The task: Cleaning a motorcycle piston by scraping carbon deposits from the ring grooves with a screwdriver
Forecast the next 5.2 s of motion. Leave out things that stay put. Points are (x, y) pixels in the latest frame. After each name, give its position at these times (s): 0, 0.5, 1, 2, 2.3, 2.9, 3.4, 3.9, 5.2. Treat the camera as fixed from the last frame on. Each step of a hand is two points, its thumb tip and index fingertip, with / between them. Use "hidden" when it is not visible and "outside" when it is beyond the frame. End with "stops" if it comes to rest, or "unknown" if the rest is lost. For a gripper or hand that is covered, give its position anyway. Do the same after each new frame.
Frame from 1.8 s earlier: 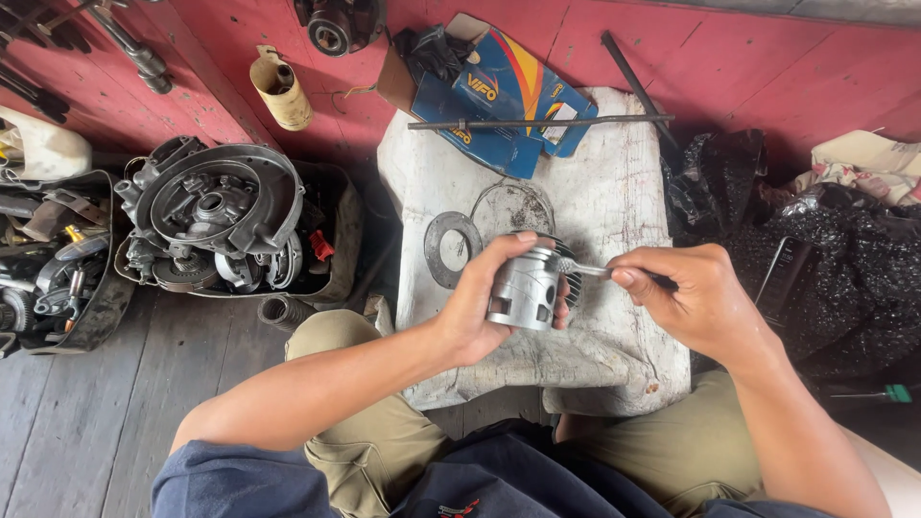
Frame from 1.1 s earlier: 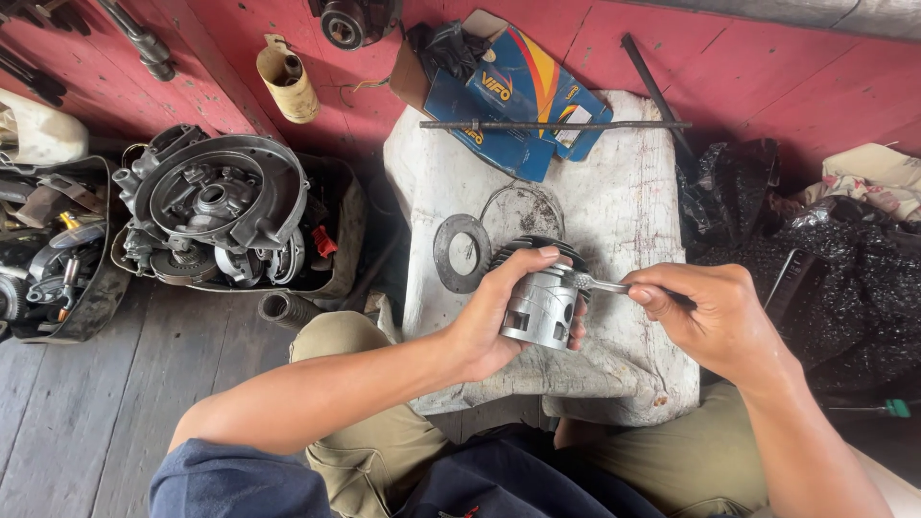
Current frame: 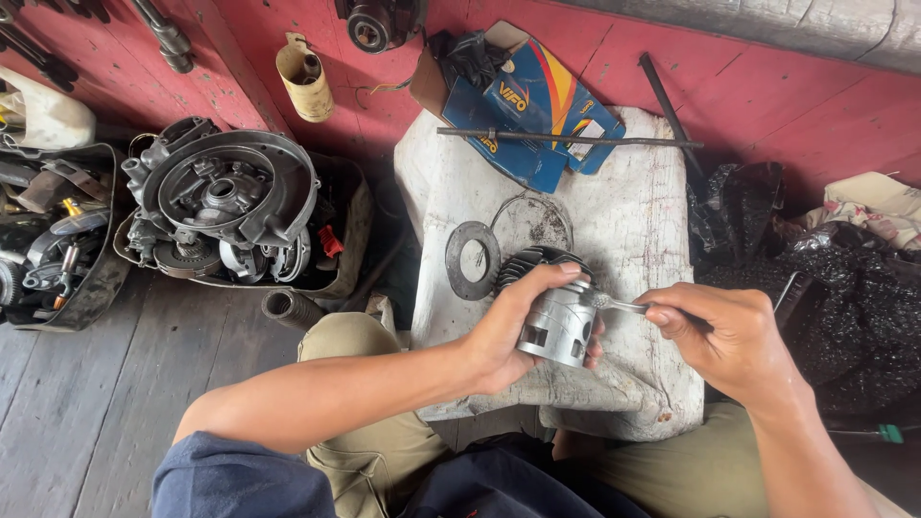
small toothbrush-like cleaning tool: (639, 308) (642, 308) (634, 316) (635, 316) (642, 314) (636, 321) (631, 333) (625, 347) (642, 313)
left hand: (576, 269)/(589, 302) (572, 266)/(587, 293) (581, 279)/(603, 321) (579, 269)/(592, 309) (576, 267)/(587, 297) (580, 269)/(581, 294) (585, 282)/(582, 302) (576, 274)/(585, 290) (576, 268)/(579, 289)
right hand: (651, 314)/(646, 309) (655, 314)/(648, 308) (646, 321)/(637, 317) (651, 322)/(645, 318) (658, 321)/(652, 318) (651, 326)/(641, 322) (643, 336)/(629, 334) (635, 350)/(622, 348) (654, 319)/(645, 320)

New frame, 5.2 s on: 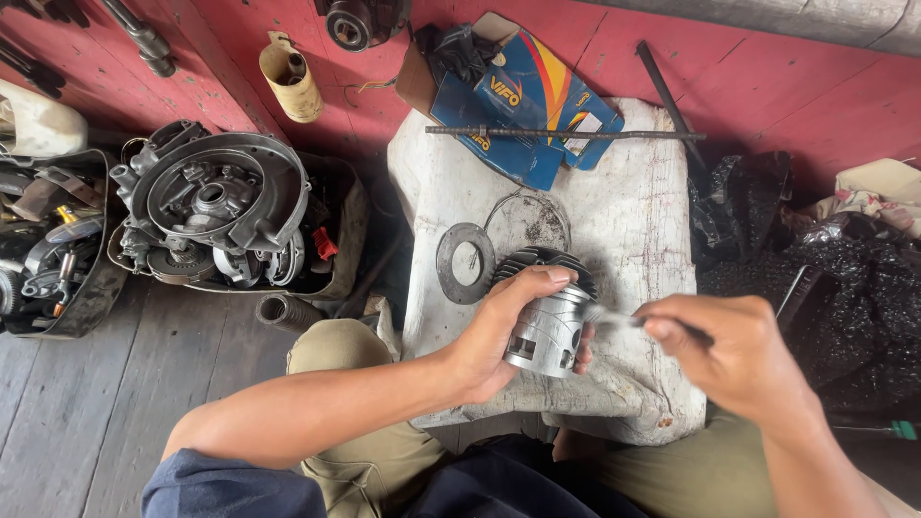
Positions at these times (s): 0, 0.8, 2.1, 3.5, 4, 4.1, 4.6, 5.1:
small toothbrush-like cleaning tool: (638, 321) (619, 351) (641, 324) (637, 327) (625, 349) (627, 353) (634, 335) (636, 335)
right hand: (649, 328)/(640, 327) (635, 358)/(622, 352) (653, 330)/(646, 331) (653, 335)/(641, 336) (639, 352)/(630, 349) (644, 357)/(633, 353) (647, 342)/(639, 345) (650, 342)/(640, 340)

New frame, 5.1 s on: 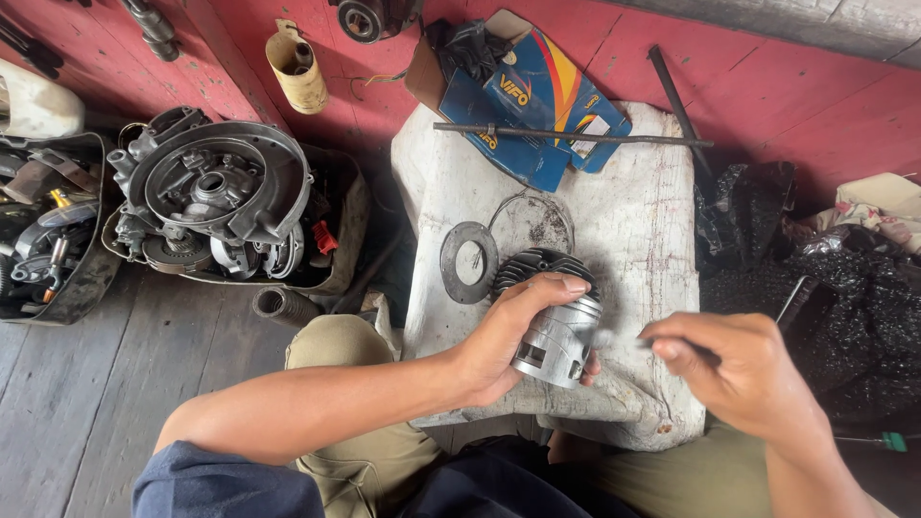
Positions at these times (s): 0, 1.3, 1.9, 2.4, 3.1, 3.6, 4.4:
small toothbrush-like cleaning tool: (643, 342) (614, 376) (632, 344) (611, 378) (610, 378) (638, 323) (627, 346)
right hand: (659, 350)/(647, 347) (630, 378)/(624, 375) (644, 346)/(639, 350) (626, 379)/(620, 379) (622, 379)/(621, 384) (656, 326)/(649, 336) (640, 349)/(634, 358)

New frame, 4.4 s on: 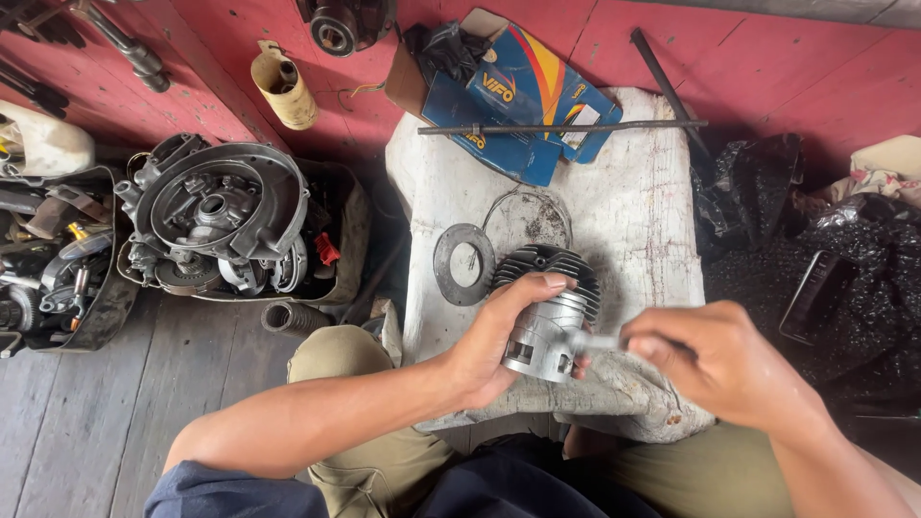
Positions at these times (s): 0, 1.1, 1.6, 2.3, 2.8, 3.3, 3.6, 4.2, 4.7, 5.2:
small toothbrush-like cleaning tool: (620, 342) (625, 341) (614, 358) (605, 361) (619, 336) (616, 347) (613, 340) (609, 350) (623, 317) (611, 349)
right hand: (632, 345)/(628, 353) (640, 341)/(634, 346) (630, 359)/(626, 362) (617, 367)/(614, 365) (630, 342)/(631, 349) (627, 352)/(624, 351) (627, 342)/(622, 347) (623, 352)/(621, 351) (634, 324)/(632, 331) (619, 356)/(616, 358)

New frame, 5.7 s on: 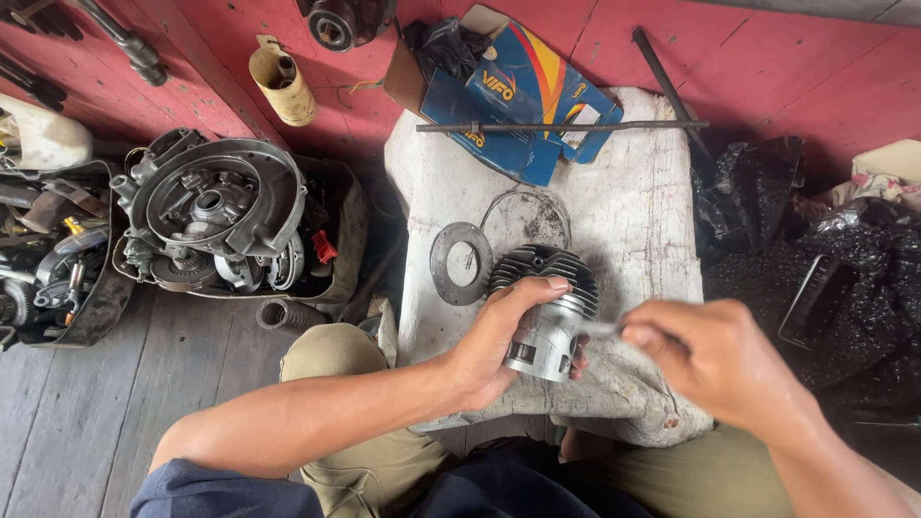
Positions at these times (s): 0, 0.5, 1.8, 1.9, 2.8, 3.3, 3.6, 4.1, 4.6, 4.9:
small toothbrush-like cleaning tool: (616, 329) (604, 366) (597, 383) (609, 364) (601, 366) (616, 346) (612, 360) (606, 374) (629, 319) (629, 320)
left hand: (564, 281)/(562, 312) (570, 290)/(573, 306) (565, 296)/(573, 308) (566, 298)/(570, 305) (568, 294)/(572, 307) (570, 298)/(563, 314) (571, 296)/(568, 318) (571, 295)/(574, 313) stops
right hand: (627, 340)/(628, 342) (613, 373)/(614, 373) (608, 389)/(613, 388) (619, 368)/(620, 371) (613, 372)/(613, 374) (627, 349)/(629, 362) (619, 368)/(630, 377) (623, 377)/(636, 388) (645, 328)/(648, 338) (646, 327)/(649, 337)

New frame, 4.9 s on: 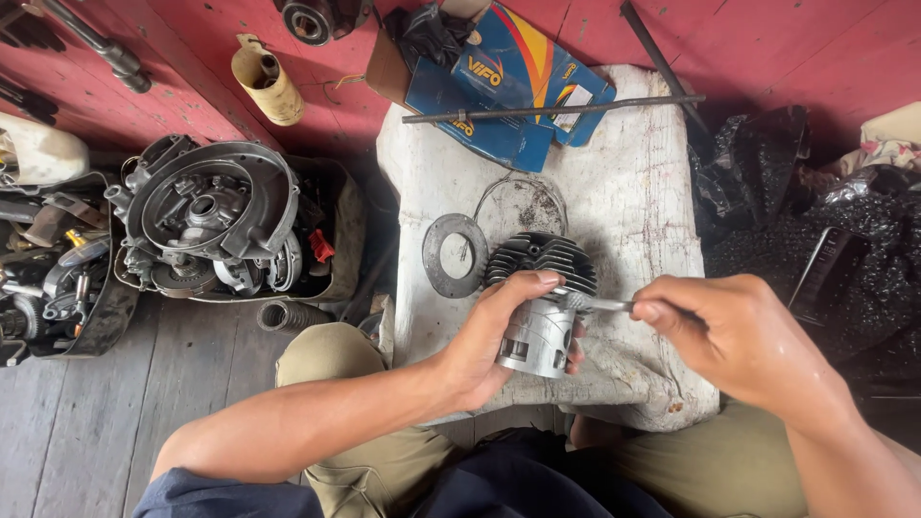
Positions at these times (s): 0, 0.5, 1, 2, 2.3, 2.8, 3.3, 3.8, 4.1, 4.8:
small toothbrush-like cleaning tool: (623, 305) (609, 345) (615, 323) (607, 345) (610, 330) (616, 306) (605, 329) (604, 310) stops
left hand: (554, 276)/(568, 307) (558, 277)/(561, 300) (551, 272)/(552, 304) (554, 270)/(564, 303) (552, 270)/(553, 302) (552, 270)/(570, 304) (551, 263)/(561, 295) (551, 262)/(573, 292) stops
right hand: (641, 312)/(645, 322) (621, 354)/(625, 354) (625, 333)/(629, 337) (622, 353)/(622, 354) (621, 339)/(623, 341) (632, 313)/(632, 323) (618, 334)/(623, 341) (618, 314)/(624, 330) (614, 307)/(616, 325) (616, 304)/(630, 349)

